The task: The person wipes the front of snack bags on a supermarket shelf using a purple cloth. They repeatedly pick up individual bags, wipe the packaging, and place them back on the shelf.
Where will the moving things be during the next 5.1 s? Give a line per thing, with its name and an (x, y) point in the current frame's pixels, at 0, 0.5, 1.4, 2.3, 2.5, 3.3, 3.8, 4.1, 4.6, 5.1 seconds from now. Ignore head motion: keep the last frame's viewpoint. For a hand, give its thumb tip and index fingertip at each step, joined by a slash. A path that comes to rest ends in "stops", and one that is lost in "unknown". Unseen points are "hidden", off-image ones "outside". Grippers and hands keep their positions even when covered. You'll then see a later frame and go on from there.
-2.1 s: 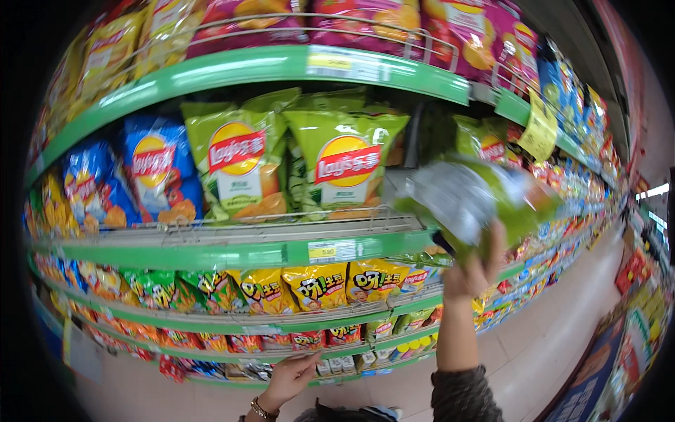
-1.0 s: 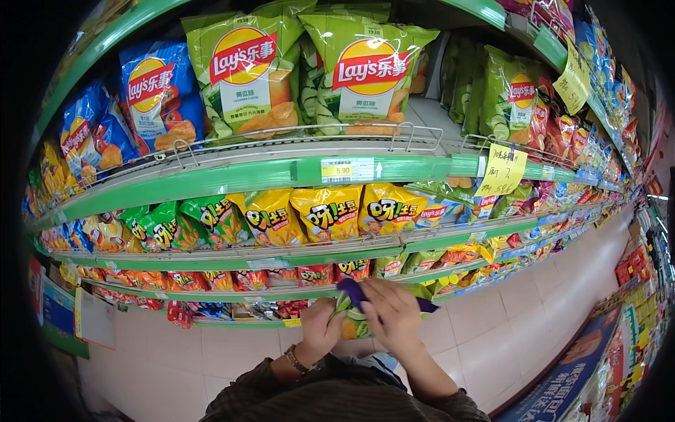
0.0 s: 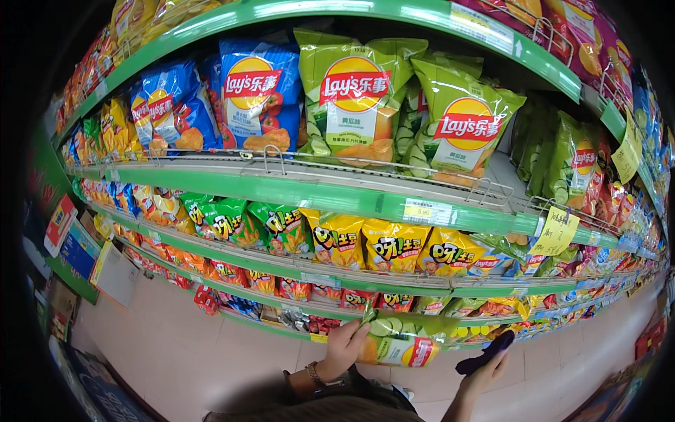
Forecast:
green Lay's cucumber chip bag: (404, 340) (414, 324) (420, 331) (406, 334) (430, 338) (398, 337) (419, 322) (411, 321) (398, 315) (446, 334)
purple cloth: (485, 353) (401, 329) (455, 367) (450, 324) (439, 347) (410, 319) (384, 338) (449, 326) (452, 340) (441, 385)
left hand: (369, 328)/(364, 330) (379, 323)/(382, 322) (372, 341)/(373, 304) (378, 338)/(388, 321) (379, 339)/(386, 328) (372, 319)/(379, 322) (374, 316)/(382, 325) (370, 309)/(383, 314) (347, 309)/(356, 308) (406, 377)/(428, 369)
right hand: (506, 349)/(502, 337) (400, 342)/(411, 321) (479, 338)/(465, 338) (446, 341)/(457, 319) (396, 347)/(405, 319) (410, 341)/(417, 320) (395, 361)/(395, 339) (449, 341)/(458, 329) (463, 339)/(463, 330) (455, 352)/(450, 343)

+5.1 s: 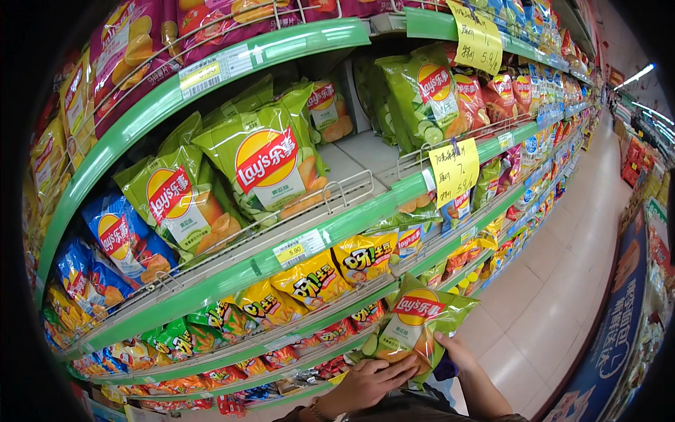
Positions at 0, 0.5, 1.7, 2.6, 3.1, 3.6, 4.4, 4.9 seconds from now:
green Lay's cucumber chip bag: (413, 325) (360, 351) (302, 380) (387, 190) (366, 106) (352, 118) (342, 107) (337, 115)
green Lay's cucumber chip bag: (328, 111) (328, 111) (373, 109) (529, 276) (506, 311) (488, 318) (479, 330) (460, 338)
purple cloth: (445, 366) (432, 331) (367, 130) (533, 318) (512, 340) (497, 343) (490, 351) (480, 357)
left hand: (399, 383)/(412, 367) (345, 373)/(345, 361) (305, 402)/(297, 387) (376, 201)/(319, 144) (345, 108)/(313, 73) (324, 120)/(320, 94) (364, 145)/(359, 141) (472, 276)/(481, 227)
right hand: (435, 334)/(429, 325) (405, 333)/(400, 309) (337, 116)/(337, 116) (554, 290)/(556, 304) (529, 315)/(531, 324) (511, 317)/(515, 328) (501, 328)/(505, 335) (482, 338)/(492, 341)

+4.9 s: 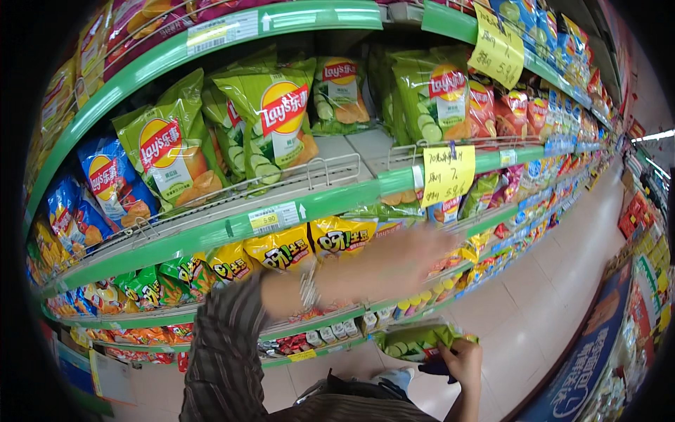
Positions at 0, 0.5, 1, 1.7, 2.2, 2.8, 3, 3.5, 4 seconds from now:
green Lay's cucumber chip bag: (420, 342) (370, 327) (389, 322) (369, 317) (379, 340) (352, 325) (382, 333) (379, 363) (371, 344)
purple cloth: (435, 365) (385, 353) (396, 341) (397, 338) (284, 322) (399, 313) (314, 328) (398, 344) (401, 390)
left hand: (440, 282)/(459, 235) (356, 351)/(341, 316) (349, 347)/(336, 309) (304, 318)/(319, 307) (297, 328)/(317, 320) (289, 324)/(312, 315) (300, 324)/(319, 323) (363, 361)/(361, 357) (338, 380)/(334, 386)
right hand: (441, 347)/(450, 353) (379, 331)/(392, 331) (410, 303)/(410, 310) (415, 303)/(408, 296) (308, 352)/(293, 329) (389, 337)/(392, 322) (320, 355)/(306, 337) (392, 342)/(390, 338) (402, 377)/(402, 383)

